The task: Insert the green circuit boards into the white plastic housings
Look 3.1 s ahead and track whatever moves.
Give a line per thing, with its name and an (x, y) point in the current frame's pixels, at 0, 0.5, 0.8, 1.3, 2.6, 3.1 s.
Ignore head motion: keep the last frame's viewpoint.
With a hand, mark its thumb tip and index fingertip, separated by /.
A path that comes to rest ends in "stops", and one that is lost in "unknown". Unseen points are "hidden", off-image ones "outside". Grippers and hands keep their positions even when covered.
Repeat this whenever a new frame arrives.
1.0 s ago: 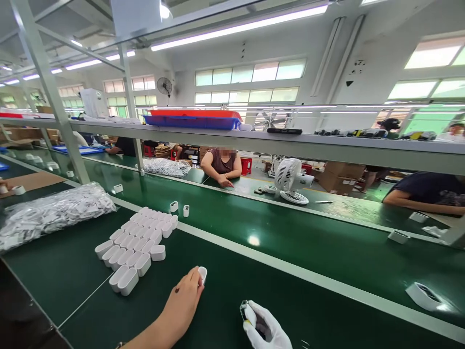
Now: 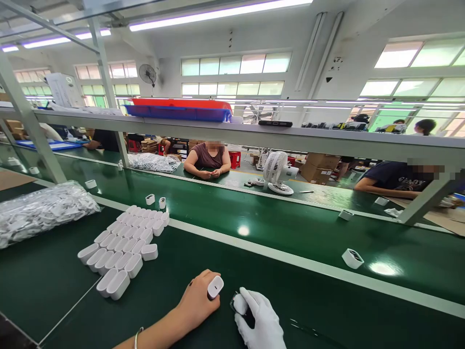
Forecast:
white plastic housing: (215, 287) (213, 286) (212, 289) (208, 283) (222, 306) (224, 307)
green circuit board: (238, 303) (238, 304) (238, 305) (239, 305) (242, 310) (236, 316)
left hand: (212, 293)/(222, 279) (214, 291)/(219, 276) (212, 290)/(216, 280) (212, 278)/(212, 276) (221, 308)/(222, 296) (221, 301)/(224, 292)
right hand: (245, 312)/(238, 285) (244, 311)/(237, 288) (244, 311)/(237, 288) (245, 311)/(237, 287) (245, 319)/(247, 298) (240, 321)/(235, 300)

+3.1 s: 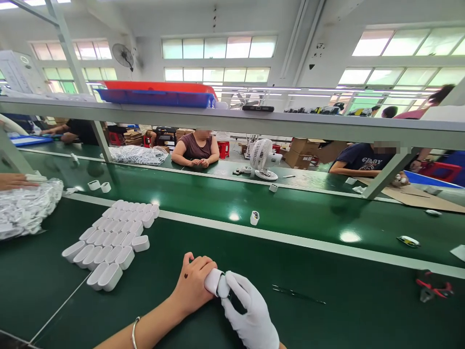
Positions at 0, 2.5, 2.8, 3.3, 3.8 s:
white plastic housing: (214, 282) (206, 294) (226, 234) (238, 216) (177, 201)
green circuit board: (224, 287) (211, 295) (227, 233) (240, 213) (177, 198)
left hand: (213, 278)/(216, 270) (216, 270)/(216, 265) (208, 260)/(207, 251) (204, 245)/(197, 250) (211, 264)/(206, 269)
right hand: (230, 292)/(225, 275) (211, 278)/(210, 264) (222, 230)/(224, 231) (231, 231)/(236, 214) (239, 283)/(238, 257)

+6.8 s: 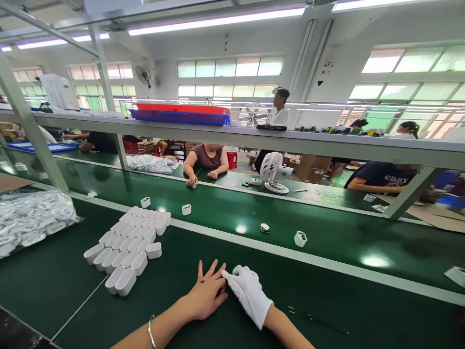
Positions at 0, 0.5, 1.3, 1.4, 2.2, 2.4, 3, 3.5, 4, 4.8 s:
white plastic housing: (153, 250) (153, 250) (164, 253) (177, 256) (200, 259) (199, 258) (216, 277) (218, 290) stops
green circuit board: (264, 228) (256, 225) (234, 280) (236, 281) (236, 281) (237, 281) (232, 285) (230, 292) (231, 288) (231, 292)
left hand: (224, 294)/(221, 295) (218, 283)/(217, 285) (174, 254)/(186, 250) (184, 257)/(195, 250) (192, 263)/(201, 244) (201, 262)/(197, 240) (211, 283)/(224, 266) (220, 307)/(231, 279) (224, 300)/(229, 276) (217, 291)/(229, 265)
right hand: (229, 275)/(225, 276) (247, 239)/(253, 226) (239, 291)/(232, 273) (238, 293)/(235, 268) (241, 287)/(239, 269) (240, 287)/(238, 276) (239, 292)/(238, 280) (237, 299)/(235, 285) (237, 296)/(235, 281) (235, 301)/(238, 286)

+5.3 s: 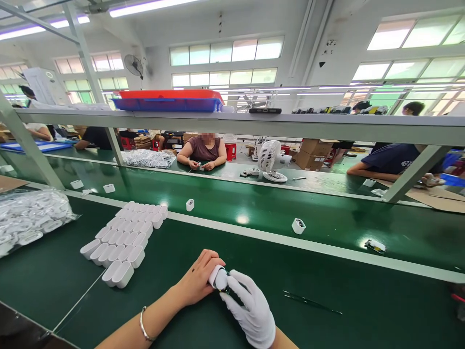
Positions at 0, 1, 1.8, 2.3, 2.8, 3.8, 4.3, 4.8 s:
white plastic housing: (217, 277) (226, 288) (212, 267) (210, 282) (209, 278) (219, 281) (223, 283) (219, 281)
green circuit board: (222, 281) (225, 290) (213, 264) (211, 280) (209, 277) (220, 279) (224, 281) (220, 276)
black tweezers: (311, 302) (311, 302) (282, 281) (233, 279) (232, 278) (229, 275) (232, 275) (241, 268)
left hand: (212, 278)/(224, 265) (232, 306)/(235, 272) (219, 262)/(218, 245) (231, 301)/(231, 267) (230, 297)/(230, 271) (226, 295)/(232, 282) (227, 295)/(232, 282) (228, 288)/(229, 270)
right hand: (229, 291)/(227, 275) (224, 285)/(224, 281) (296, 284)/(291, 285) (246, 278)/(235, 273) unknown

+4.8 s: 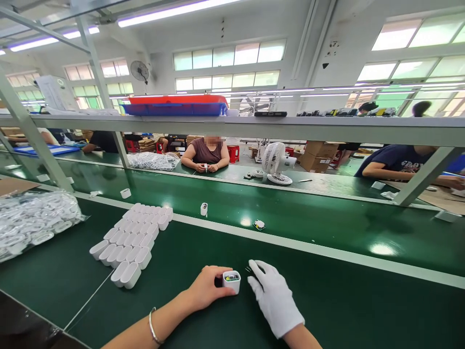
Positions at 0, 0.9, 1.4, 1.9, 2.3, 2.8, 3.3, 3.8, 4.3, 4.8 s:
white plastic housing: (231, 282) (238, 286) (267, 224) (252, 221) stops
green circuit board: (232, 277) (257, 237) (267, 221) (253, 218) stops
white plastic housing: (131, 275) (131, 275) (131, 275) (140, 274) (210, 281) (227, 278) (229, 291) (235, 303) (243, 298) (232, 292)
green circuit board: (259, 225) (259, 225) (259, 225) (218, 217) (238, 256) (250, 282) (237, 292) (242, 305) (242, 298) (234, 286)
black tweezers: (249, 270) (266, 283) stops
left hand: (235, 291)/(236, 273) (232, 272)/(238, 273) (156, 250)/(151, 248) (143, 276)/(143, 280) (211, 292)/(212, 267) (234, 299)/(232, 274) (223, 291)/(232, 278) (238, 304)/(240, 286) (247, 326)/(248, 284) (234, 288)/(237, 283)
right hand: (254, 277)/(247, 265) (236, 279)/(227, 279) (272, 219)/(270, 217) (218, 216)/(218, 215) (235, 253)/(238, 248) (251, 289)/(253, 277) (241, 302)/(237, 285) (241, 304)/(236, 275) (238, 296)/(235, 293) (264, 276)/(266, 271)

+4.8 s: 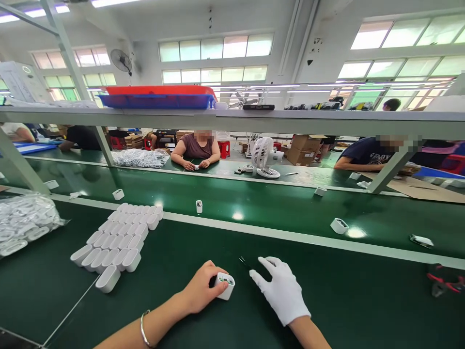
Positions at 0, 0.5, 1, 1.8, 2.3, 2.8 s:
white plastic housing: (225, 286) (223, 291) (222, 294) (223, 295) (224, 296) (222, 280)
green circuit board: (226, 280) (225, 290) (222, 293) (222, 293) (217, 302) (212, 289)
black tweezers: (247, 266) (239, 277) (234, 286) (229, 285) (247, 272) hidden
left hand: (227, 282)/(230, 276) (228, 301)/(231, 292) (227, 308)/(220, 300) (226, 307)/(219, 300) (227, 311)/(219, 300) (221, 290)/(218, 270)
right hand: (255, 267)/(256, 263) (259, 275)/(246, 272) (251, 287)/(237, 282) (247, 285)/(232, 283) (260, 275)/(250, 270) unknown

